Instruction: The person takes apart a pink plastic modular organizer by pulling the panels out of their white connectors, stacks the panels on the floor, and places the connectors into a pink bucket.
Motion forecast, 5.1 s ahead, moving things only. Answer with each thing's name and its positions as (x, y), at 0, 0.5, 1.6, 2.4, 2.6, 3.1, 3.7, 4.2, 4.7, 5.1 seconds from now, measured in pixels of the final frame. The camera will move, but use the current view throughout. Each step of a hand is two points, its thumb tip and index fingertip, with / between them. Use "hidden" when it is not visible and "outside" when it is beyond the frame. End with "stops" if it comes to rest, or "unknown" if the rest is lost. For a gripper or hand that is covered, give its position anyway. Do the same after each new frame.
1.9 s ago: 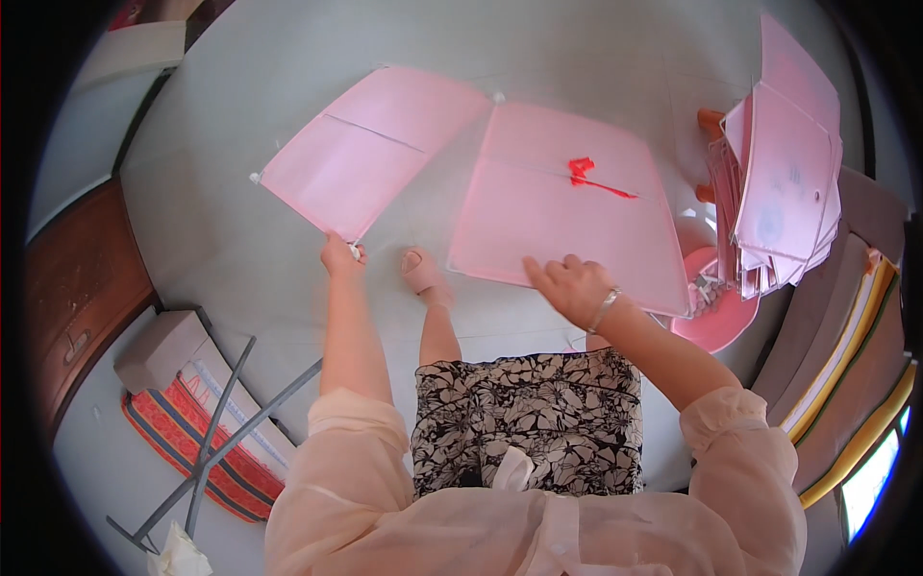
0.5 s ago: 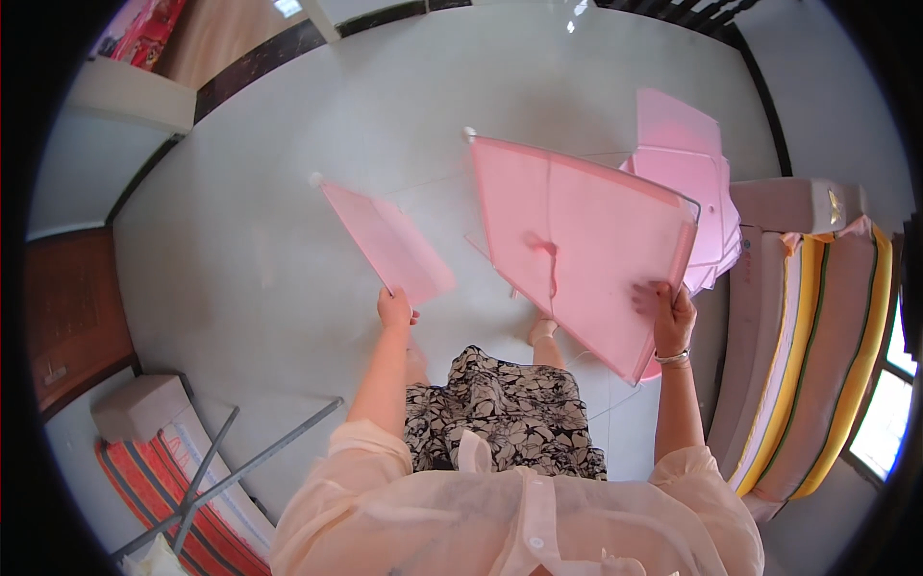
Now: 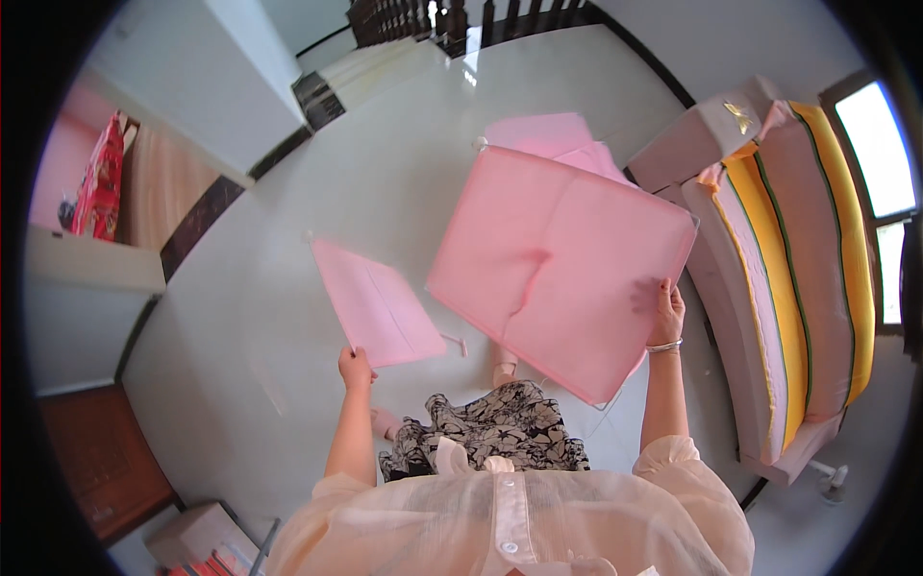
pink plastic panel with crossbar: (375, 305) (391, 286) (506, 381) (589, 335) (591, 346) (527, 360) (532, 345) (643, 375) (685, 463) (659, 486)
pink plastic panel with red ribbon: (562, 266) (613, 282) (593, 173) hidden hidden hidden (569, 344) (607, 391) (652, 465) (631, 480)
white round connector: (310, 235) (354, 174) (853, 251) (521, 255) (535, 363) (467, 324) (269, 280) (463, 364) (533, 377) hidden
white round connector: (482, 143) (558, 143) hidden hidden hidden hidden hidden (574, 278) (689, 371) (655, 385)
white round connector: hidden hidden hidden hidden hidden hidden (278, 314) (458, 367) (532, 380) hidden
left hand: (359, 346)/(363, 352) (343, 332)/(345, 337) (220, 422)/(225, 408) (438, 359)/(409, 281) (565, 410)/(584, 304) (491, 321)/(458, 313) (273, 249)/(291, 270) (486, 342)/(481, 341) (556, 377)/(551, 367) (594, 366)/(588, 357)
right hand: (665, 279)/(653, 283) (707, 298)/(712, 287) (685, 299)/(697, 276) (602, 320)/(632, 312) (583, 327)/(610, 319) (523, 333)/(556, 322) (524, 345)/(541, 339) (684, 416)/(677, 421) (688, 521)/(675, 525) (671, 538)/(655, 552)

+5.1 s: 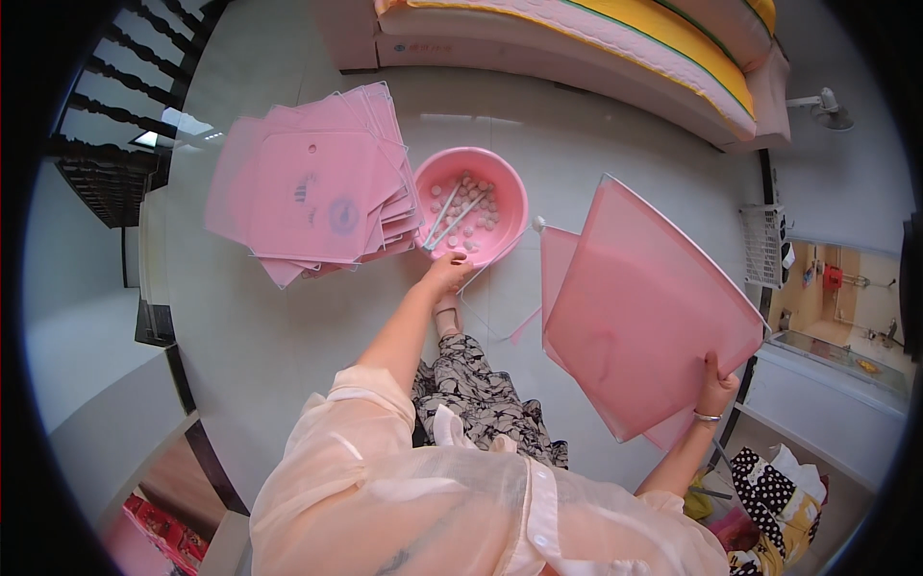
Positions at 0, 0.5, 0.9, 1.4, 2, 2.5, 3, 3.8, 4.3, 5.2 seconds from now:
pink plastic panel with crossbar: (649, 310) (650, 299) (647, 308) (687, 297) (601, 224) (425, 247) (455, 292) (422, 186) (496, 98) (401, 188)
pink plastic panel with red ribbon: (613, 331) (584, 320) (582, 335) (627, 306) (521, 160) (377, 225) (387, 291) (333, 213) (308, 215) (354, 195)
white round connector: (538, 223) (451, 211) (446, 237) hidden hidden hidden hidden hidden hidden hidden
left hand: (473, 265)/(464, 259) (457, 193)/(455, 200) (421, 211)/(432, 226) (462, 269)/(460, 270) (384, 297)/(445, 268) (286, 321)/(286, 294) (370, 357)/(349, 343) (294, 280)/(300, 273) (278, 265)/(286, 260) (377, 289)/(399, 295)
right hand: (713, 353)/(709, 379) (755, 372)/(753, 388) (753, 396)/(755, 402) (772, 401)/(767, 406) (791, 288)/(786, 260) (603, 208)/(612, 175) (578, 254)/(583, 237) (543, 163)/(540, 154) (612, 97)/(601, 85) (378, 134)/(379, 117)

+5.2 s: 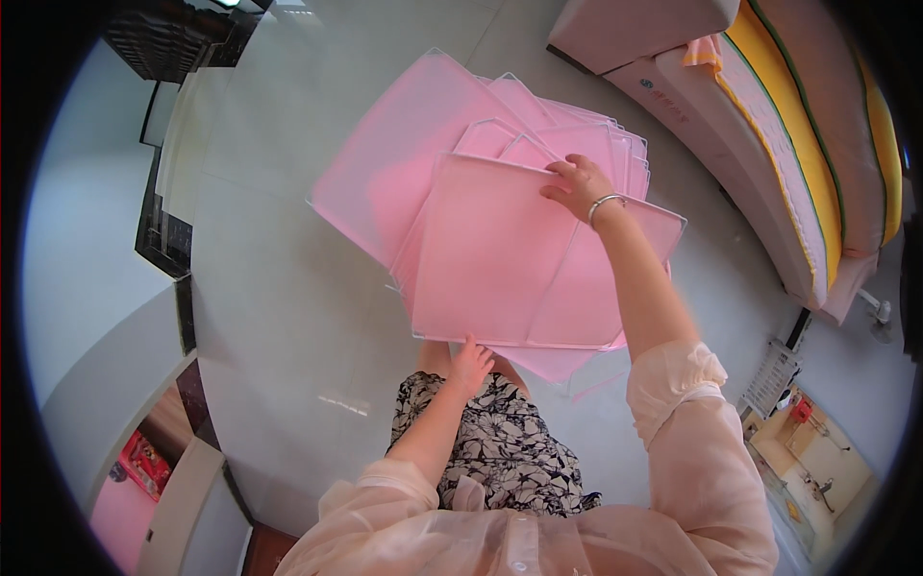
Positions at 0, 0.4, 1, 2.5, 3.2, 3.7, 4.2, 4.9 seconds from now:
pink plastic panel with crossbar: (537, 256) (528, 270) (487, 251) (494, 252) (494, 252) hidden hidden hidden
left hand: (464, 334)/(476, 336) (481, 350)/(483, 348) (492, 335)/(497, 336) (391, 312)/(370, 293) (349, 512)/(342, 507) (313, 504)/(314, 499) (269, 516)/(270, 511) (159, 471)/(162, 467)
right hand: (545, 194)/(550, 166) (547, 211)/(561, 179) (481, 193)/(486, 165) (577, 328)/(577, 330) (465, 347)/(469, 345) (262, 352)/(268, 344) (166, 405)/(165, 401) (132, 389)/(136, 391)

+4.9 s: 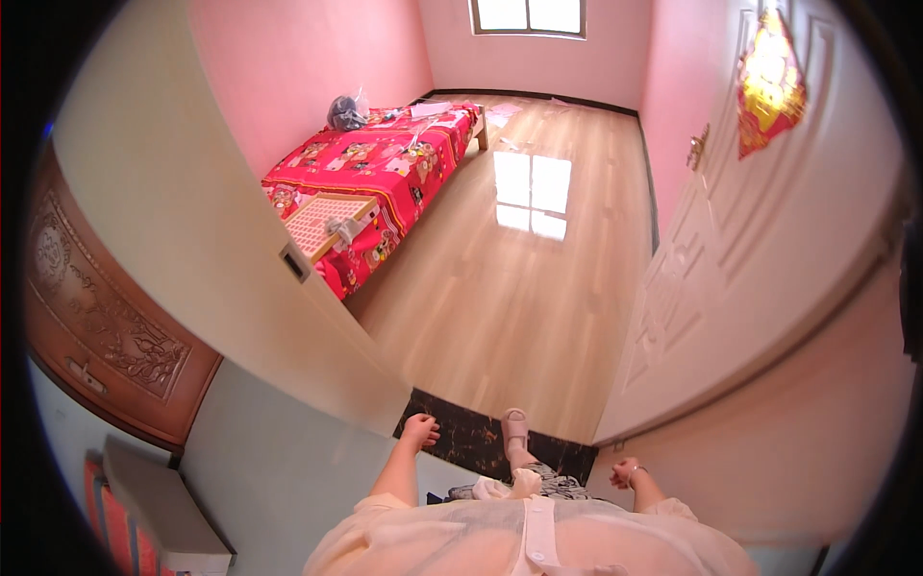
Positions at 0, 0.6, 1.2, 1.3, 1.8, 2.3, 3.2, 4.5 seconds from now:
left hand: (434, 421)/(436, 422) (405, 383)/(407, 388) (447, 197)/(449, 201) (443, 204)/(444, 209) (428, 201)/(429, 206) (415, 168)/(418, 171) (429, 156)/(431, 160) (457, 125)/(458, 129)
right hand: (614, 468)/(610, 472) (554, 275)/(554, 279) (584, 246)/(584, 251) (583, 236)/(582, 241) (510, 149)/(510, 153) (508, 144)/(509, 148) (478, 117)/(479, 121) (451, 117)/(452, 118)

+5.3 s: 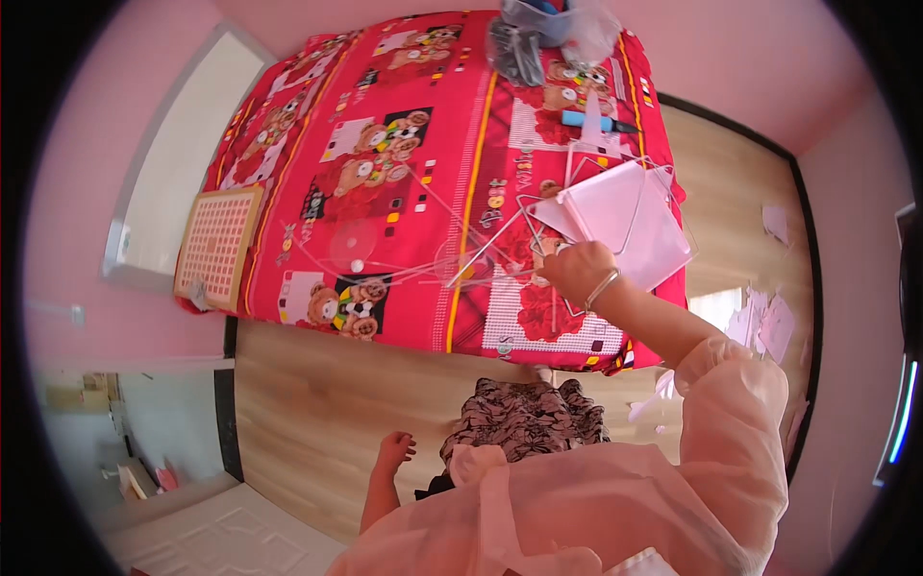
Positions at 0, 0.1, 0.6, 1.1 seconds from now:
square metal wire frame: (526, 252) (433, 280) (250, 413) (192, 434)
left hand: (409, 435)/(413, 435) (396, 451)/(399, 450) (284, 488)/(287, 475) (218, 495)/(222, 489)
right hand: (564, 271)/(571, 273) (501, 280)/(519, 281) (246, 428)/(264, 426) (172, 384)/(182, 394)

